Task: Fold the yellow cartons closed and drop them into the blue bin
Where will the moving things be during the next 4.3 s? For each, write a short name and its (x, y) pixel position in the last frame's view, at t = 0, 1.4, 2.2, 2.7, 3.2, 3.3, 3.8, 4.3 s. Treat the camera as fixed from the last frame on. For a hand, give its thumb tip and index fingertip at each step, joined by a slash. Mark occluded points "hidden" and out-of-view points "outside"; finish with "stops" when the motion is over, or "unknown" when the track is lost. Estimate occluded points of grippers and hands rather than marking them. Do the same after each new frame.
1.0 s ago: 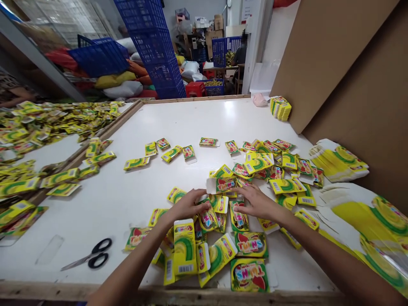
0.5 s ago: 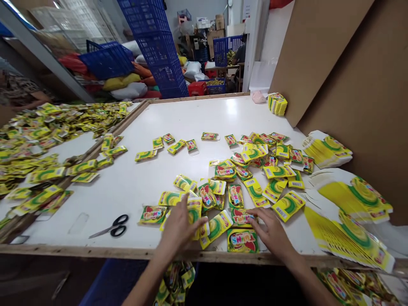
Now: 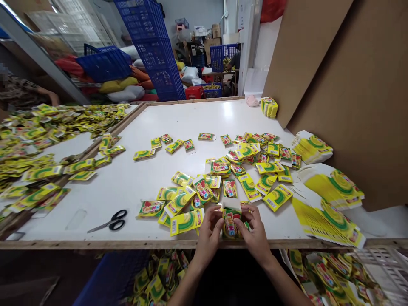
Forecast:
yellow carton: (231, 221) (232, 228) (233, 228) (234, 230) hidden hidden hidden hidden
yellow carton: (187, 222) (187, 222) (187, 222) (187, 222) (187, 222) (191, 220) (221, 223) (223, 231)
left hand: (225, 219)/(224, 209) (230, 217)/(232, 214) (231, 225)/(233, 217) (232, 226)/(234, 220) (182, 239)/(184, 222) (183, 234)/(186, 215) (222, 226)/(217, 211) (222, 232)/(223, 220)
right hand: (236, 219)/(240, 208) (237, 216)/(233, 215) (237, 218)/(237, 219) (238, 228)/(238, 223) (235, 223)/(232, 220) (228, 225)/(224, 223) (230, 220)/(231, 212) (230, 222)/(224, 221)

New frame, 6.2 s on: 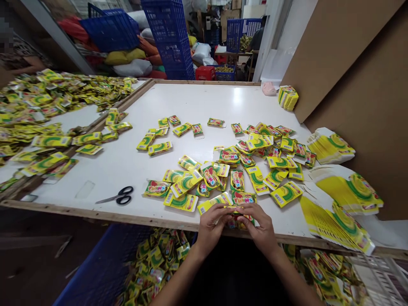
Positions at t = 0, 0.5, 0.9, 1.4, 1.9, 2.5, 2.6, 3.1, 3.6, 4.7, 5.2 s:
yellow carton: (211, 177) (210, 178) (227, 202) (242, 209) (238, 220) (239, 220) (240, 221) (238, 220) hidden hidden hidden
yellow carton: (212, 205) (212, 205) (212, 205) (212, 205) (212, 205) (212, 205) (212, 205) (212, 205) (219, 206) (221, 212) (223, 216)
left hand: (229, 217)/(234, 213) (188, 210)/(186, 202) (220, 205)/(214, 198) (236, 222)/(234, 212) (232, 216)/(234, 210) (236, 218)/(239, 213) (236, 216)/(239, 213) (234, 217)/(239, 213) (218, 218)/(218, 201) (217, 209)/(219, 200) (222, 208)/(224, 204)
right hand: (240, 218)/(236, 212) (214, 183)/(218, 173) (231, 218)/(232, 205) (235, 216)/(233, 203) (246, 215)/(242, 210) (244, 218)/(239, 210) (244, 216)/(240, 211) (245, 217)/(240, 213) (235, 212)/(229, 209) (231, 203)/(227, 198) (228, 208)/(225, 204)

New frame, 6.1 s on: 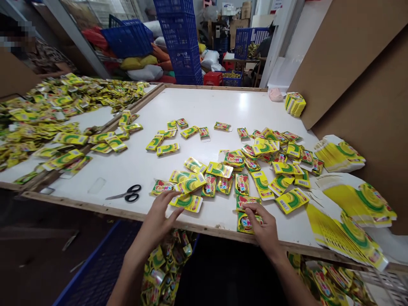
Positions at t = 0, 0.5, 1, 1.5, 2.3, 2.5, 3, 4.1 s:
yellow carton: (191, 183) (215, 208) (222, 214) (221, 214) (216, 215) hidden hidden hidden
yellow carton: (187, 202) (187, 202) (187, 202) (187, 202) (187, 202) (187, 202) (199, 206) (218, 215)
left hand: (184, 204)/(184, 191) (216, 209)/(217, 199) (218, 213)/(220, 201) (221, 207)/(223, 202) (210, 208)/(214, 206) (184, 217)/(189, 213) (203, 204)/(204, 199) (218, 205)/(220, 202)
right hand: (246, 210)/(241, 208) (222, 214)/(220, 200) (229, 211)/(227, 204) (228, 207)/(224, 204) (233, 210)/(228, 204) (244, 206)/(239, 201) (223, 211)/(221, 204) (223, 206)/(220, 202)

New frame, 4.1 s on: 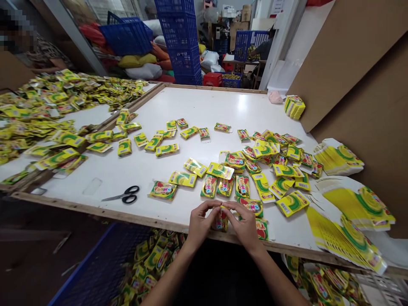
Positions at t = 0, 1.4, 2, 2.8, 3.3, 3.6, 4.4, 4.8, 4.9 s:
yellow carton: (251, 207) (251, 207) (251, 207) (251, 207) (251, 207) (251, 207) (249, 206) (238, 202) (223, 210)
left hand: (220, 208)/(222, 205) (221, 208)/(223, 207) (216, 207)/(214, 205) (219, 213)/(214, 201) (220, 214)/(212, 201) (220, 213)/(213, 201) (170, 224)/(172, 213) (221, 218)/(215, 203) (220, 215)/(213, 200)
right hand: (225, 210)/(222, 205) (227, 212)/(223, 211) (221, 207)/(218, 208) (217, 209)/(217, 211) (218, 205)/(219, 210) (218, 204)/(219, 209) (252, 208)/(251, 197) (242, 207)/(242, 203) (232, 214)/(234, 206)

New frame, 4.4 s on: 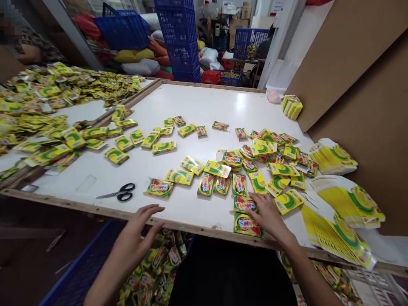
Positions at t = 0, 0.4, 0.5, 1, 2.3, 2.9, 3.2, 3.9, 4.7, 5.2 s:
yellow carton: (245, 204) (234, 200) (218, 208) (215, 218) (186, 221) hidden hidden hidden hidden hidden
yellow carton: (248, 225) (248, 225) (248, 225) (248, 225) (245, 222) (227, 215) (223, 217) (224, 218) (224, 217) (194, 223)
left hand: (165, 223)/(167, 211) (216, 216)/(211, 201) (216, 213)/(209, 199) (215, 209)/(216, 204) (183, 210)/(186, 207) (229, 215)/(228, 202) (224, 215)/(223, 207) (222, 213)/(226, 205) (224, 207)/(226, 205) (191, 214)/(196, 212)
right hand: (248, 206)/(247, 195) (238, 205)/(238, 201) (228, 212)/(230, 204) (224, 206)/(220, 205) (246, 211)/(244, 206) (239, 208)/(236, 206) (236, 213)/(235, 206) (232, 212)/(232, 205) (231, 208)/(227, 205) (236, 199)/(235, 193)

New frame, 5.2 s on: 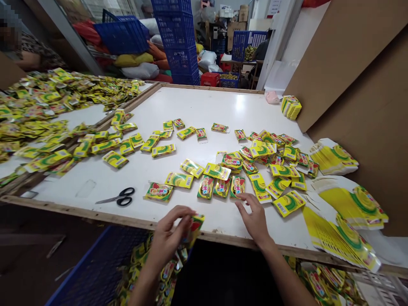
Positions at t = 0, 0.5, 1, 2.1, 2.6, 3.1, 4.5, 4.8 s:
yellow carton: (238, 187) (240, 199) (232, 221) (230, 221) (230, 219) (230, 220) hidden hidden
yellow carton: (259, 188) (259, 188) (259, 188) (259, 188) (259, 188) (259, 188) (231, 220) (232, 222)
left hand: (191, 219)/(196, 217) (219, 220)/(217, 210) (232, 216)/(232, 206) (230, 206)/(232, 204) (231, 205)/(232, 205) (227, 212)/(232, 208) (231, 210)/(231, 203) (231, 210)/(234, 208)
right hand: (237, 203)/(236, 196) (238, 210)/(244, 195) (242, 212)/(237, 208) (234, 206)/(231, 207) (233, 204)/(233, 209) (236, 211)/(233, 209) (239, 208)/(235, 203) (238, 212)/(233, 208)

